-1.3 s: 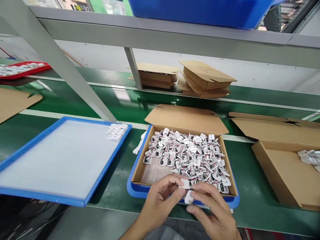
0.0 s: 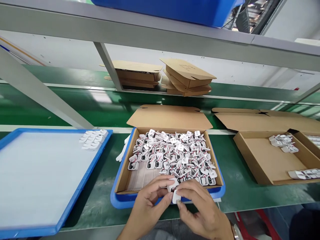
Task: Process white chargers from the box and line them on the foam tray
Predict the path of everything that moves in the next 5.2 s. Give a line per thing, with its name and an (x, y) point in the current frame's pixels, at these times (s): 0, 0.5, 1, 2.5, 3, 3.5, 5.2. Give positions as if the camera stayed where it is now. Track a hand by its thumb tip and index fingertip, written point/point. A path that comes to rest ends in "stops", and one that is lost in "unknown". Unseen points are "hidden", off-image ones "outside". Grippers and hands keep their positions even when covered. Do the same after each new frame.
white plug charger: (174, 189) (176, 191) (178, 189) (174, 198) (176, 202) (178, 207) (70, 136)
left hand: (171, 193)/(175, 183) (172, 194)/(178, 184) (174, 197)/(180, 188) (172, 206)/(174, 197) unknown
right hand: (183, 202)/(177, 195) (185, 201)/(177, 192) (183, 196)/(181, 179) (179, 210)/(177, 188) unknown

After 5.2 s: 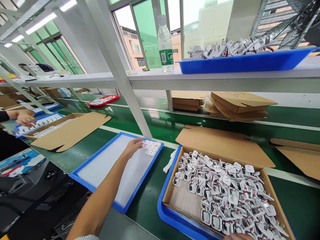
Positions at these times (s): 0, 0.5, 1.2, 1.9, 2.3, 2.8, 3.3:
white plug charger: (177, 181) (175, 177) (202, 212) (211, 226) (212, 226) (212, 233) (219, 234)
left hand: (146, 138)/(145, 138) (179, 179)/(183, 169) (199, 212)/(208, 220) (211, 229)/(223, 216) (215, 228)/(217, 220) (221, 236)/(219, 228) outside/(225, 218)

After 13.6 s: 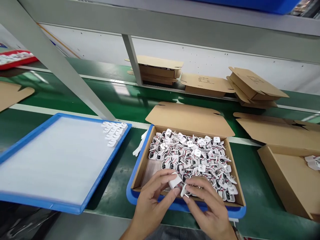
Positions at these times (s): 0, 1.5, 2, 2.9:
white plug charger: (178, 183) (187, 202) (187, 208) (185, 206)
left hand: (176, 188)/(179, 179) (183, 207)/(189, 196) (183, 216)/(187, 209) (182, 216)/(186, 207)
right hand: (189, 195)/(184, 189) (190, 212)/(187, 187) (190, 216)/(185, 197) (191, 212)/(185, 197)

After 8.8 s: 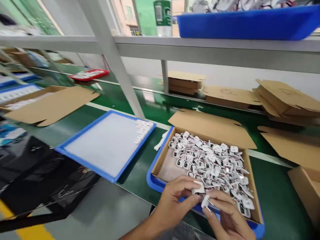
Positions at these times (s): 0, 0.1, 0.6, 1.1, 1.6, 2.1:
white plug charger: (201, 193) (200, 193) (199, 194) (200, 195) (201, 199) (199, 197)
left hand: (201, 197)/(203, 188) (199, 195)/(201, 188) (197, 196)/(203, 190) (198, 201)/(202, 192) (195, 208)/(206, 196) (194, 202)/(203, 196)
right hand: (208, 208)/(210, 205) (207, 208)/(207, 206) (207, 212)/(201, 205) (205, 215)/(202, 198) (206, 207)/(202, 187) (203, 205)/(200, 187)

